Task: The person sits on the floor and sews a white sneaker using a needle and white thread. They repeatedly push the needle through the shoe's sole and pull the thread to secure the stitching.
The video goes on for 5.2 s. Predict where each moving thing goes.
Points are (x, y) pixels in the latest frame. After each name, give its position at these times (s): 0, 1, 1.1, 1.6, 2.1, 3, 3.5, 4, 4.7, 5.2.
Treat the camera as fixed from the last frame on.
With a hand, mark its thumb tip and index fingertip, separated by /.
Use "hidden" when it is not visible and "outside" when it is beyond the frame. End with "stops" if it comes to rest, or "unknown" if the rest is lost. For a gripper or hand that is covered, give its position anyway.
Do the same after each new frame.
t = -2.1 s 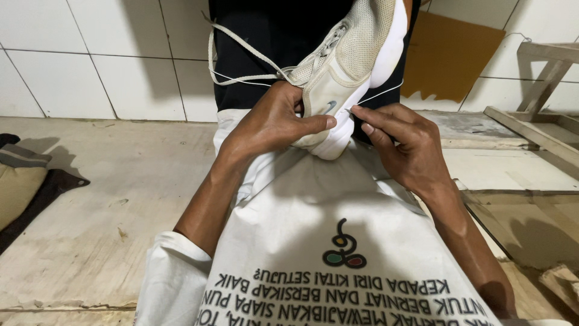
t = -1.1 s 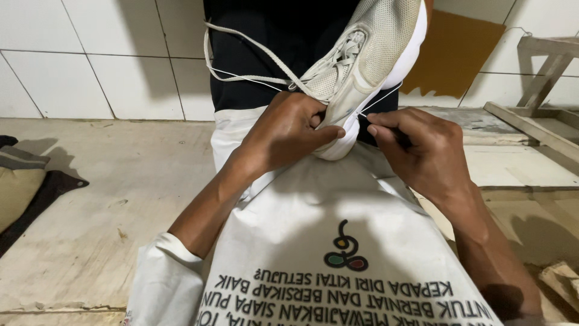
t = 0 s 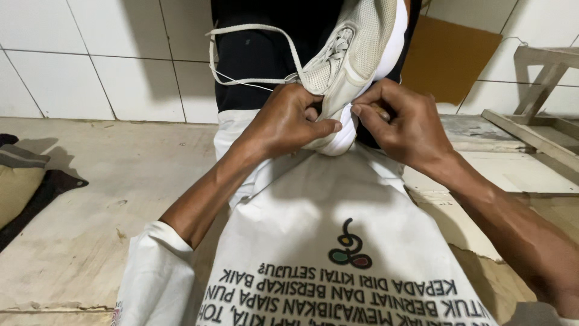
white sneaker: (353, 69) (355, 60) (355, 58) (368, 87) (360, 89) (341, 60) (345, 62) (349, 59) stops
sewing awl needle: (362, 109) (367, 107) (368, 106) hidden hidden (358, 101) (363, 105) (358, 103) (367, 99) (367, 98)
white thread: (249, 85) (249, 85) (249, 85) hidden hidden (269, 132) (229, 95) (233, 92) stops
left hand: (336, 132)/(326, 129) (337, 138)/(323, 126) (339, 141)/(322, 126) (346, 146)/(344, 141) (335, 142)/(317, 142) (265, 131)/(269, 134) (317, 107)/(321, 108) (324, 110)/(324, 115) (327, 115)/(323, 122) (328, 116)/(324, 122)
right hand: (357, 114)/(354, 108) (362, 115)/(359, 105) (364, 115)/(361, 104) (370, 139)/(370, 135) (359, 133)/(359, 138) (354, 114)/(352, 103) (354, 118)/(354, 105) (359, 114)/(359, 104) (361, 110)/(370, 100) (363, 112)/(367, 108)

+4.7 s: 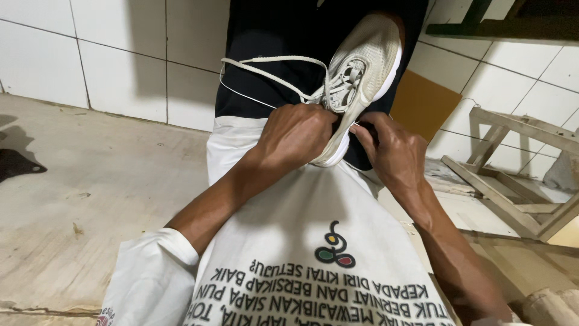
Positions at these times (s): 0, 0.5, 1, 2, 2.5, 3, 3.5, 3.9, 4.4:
white sneaker: (356, 89) (354, 87) (350, 84) (322, 81) stops
sewing awl needle: (362, 126) (361, 124) (361, 123) (371, 116) (368, 126) (347, 119) (345, 117) (345, 115) (339, 109)
white thread: (249, 97) (249, 99) (356, 121) (348, 107) (355, 110) (345, 109) (338, 112) (336, 110) (331, 106)
left hand: (328, 133)/(322, 139) (329, 133)/(322, 139) (323, 129)/(316, 132) (315, 122)/(294, 128) (314, 120)/(291, 130) (315, 118)/(293, 129) (317, 118)/(293, 128) (317, 117)/(296, 126) (325, 121)/(299, 122)
right hand: (356, 134)/(364, 127) (357, 136)/(360, 133) (351, 131)/(363, 124) (364, 127)/(368, 114) (363, 139)/(366, 131) (339, 129)/(344, 122) (341, 126)/(344, 120) (339, 123)/(342, 116) (335, 117)/(337, 108)

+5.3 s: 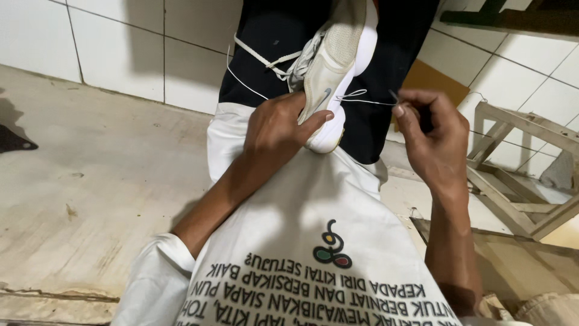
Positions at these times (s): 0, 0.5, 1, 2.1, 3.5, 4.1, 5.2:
white sneaker: (337, 69) (337, 65) (360, 35) (299, 81) (303, 88) (285, 92) (310, 83)
sewing awl needle: (402, 101) (356, 109) hidden hidden hidden hidden hidden
white thread: (365, 101) (350, 98) (364, 84) (369, 112) (237, 77) (318, 83) (383, 110)
left hand: (332, 121)/(303, 125) (333, 113)/(321, 94) (332, 93)/(340, 87) (279, 126)/(281, 102) (176, 46)/(187, 62) (224, 31)/(204, 40) (265, 99)/(266, 104)
right hand: (397, 112)/(400, 96) (358, 117)/(356, 117) (364, 95)/(381, 91) (461, 114)/(459, 106) (333, 82)/(345, 86) (319, 83)/(330, 89) (465, 128)/(472, 126)

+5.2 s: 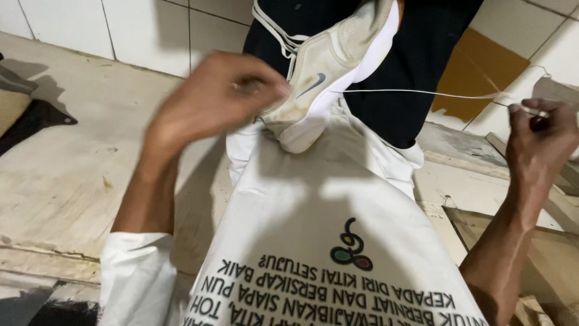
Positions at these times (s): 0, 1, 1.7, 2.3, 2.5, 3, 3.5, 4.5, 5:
white sneaker: (333, 71) (312, 69) (312, 73) (314, 75) (315, 76) (315, 75) (314, 76) (329, 78) (328, 81)
sewing awl needle: hidden (396, 110) (339, 108) (341, 109) (341, 108) (341, 108) (340, 107) (345, 109) (361, 123)
white thread: (416, 91) (376, 93) (416, 104) (416, 104) (416, 104) (416, 104) (416, 104) hidden hidden
left hand: (283, 91)/(284, 95) (318, 116)/(320, 111) (319, 122)/(325, 114) (320, 122)/(329, 116) (321, 121)/(327, 118) (320, 122)/(324, 122) (319, 122)/(327, 114) (329, 128)/(290, 143) (330, 129)/(295, 147)
right hand: (516, 111)/(525, 110) (389, 124)/(393, 91) (347, 126)/(338, 103) (348, 122)/(341, 101) (347, 122)/(342, 101) (352, 121)/(341, 100) (352, 121)/(341, 99) (352, 120)/(353, 118) (346, 114)/(342, 118)

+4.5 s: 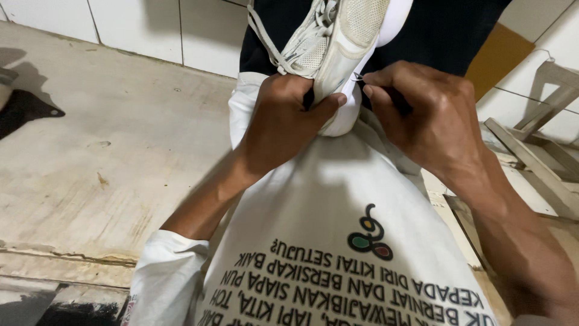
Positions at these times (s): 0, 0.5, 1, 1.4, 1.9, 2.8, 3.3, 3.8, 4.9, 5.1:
white sneaker: (346, 45) (344, 49) (405, 46) (406, 58) (397, 58) (383, 60) (394, 28) (378, 48) (373, 78) (369, 76)
sewing awl needle: (364, 81) (380, 96) (398, 112) (412, 125) (412, 125) (412, 125) (412, 125) (392, 95) (383, 105) (378, 99)
white thread: hidden hidden (298, 15) (278, 5) outside (325, 76) (269, 32) (262, 28) (434, 94) (434, 94)
left hand: (343, 103)/(300, 119) (344, 104)/(305, 123) (342, 71)/(386, 30) (382, 66)/(394, 45) (333, 86)/(331, 84) (355, 63)/(360, 51) (370, 81)/(364, 86) (352, 74)/(339, 84) (359, 97)/(350, 87) (354, 96)/(342, 87)
right hand: (371, 93)/(372, 91) (364, 86)/(359, 90) (404, 97)/(409, 103) (435, 103)/(458, 82) (414, 58)/(403, 27) (409, 32)/(403, 3) (395, 42)/outside (387, 103)/(390, 99) (381, 107)/(377, 99) (378, 104)/(374, 97)

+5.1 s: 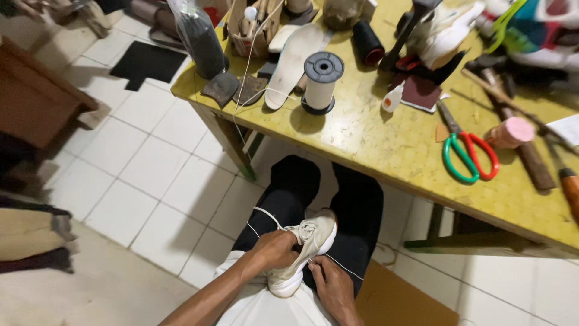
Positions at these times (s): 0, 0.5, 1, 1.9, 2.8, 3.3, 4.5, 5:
white sneaker: (308, 250) (312, 256) (313, 247) (296, 231) (306, 249) (308, 239) (318, 223) (312, 233)
white thread: (344, 267) (358, 275) (352, 272) (250, 221) hidden hidden (339, 247) (334, 252)
left hand: (298, 257)/(294, 257) (305, 268)/(297, 271) (301, 251)/(296, 255) (289, 238)/(281, 244) (293, 256)/(292, 261) (298, 248)/(293, 255) (292, 217)/(287, 228) (308, 249)/(292, 250)
right hand: (314, 271)/(313, 271) (318, 274)/(322, 280) (314, 265)/(320, 270) (302, 253)/(308, 255) (314, 264)/(316, 272) (311, 259)/(317, 264) (322, 263)/(319, 267) (322, 261)/(317, 267)

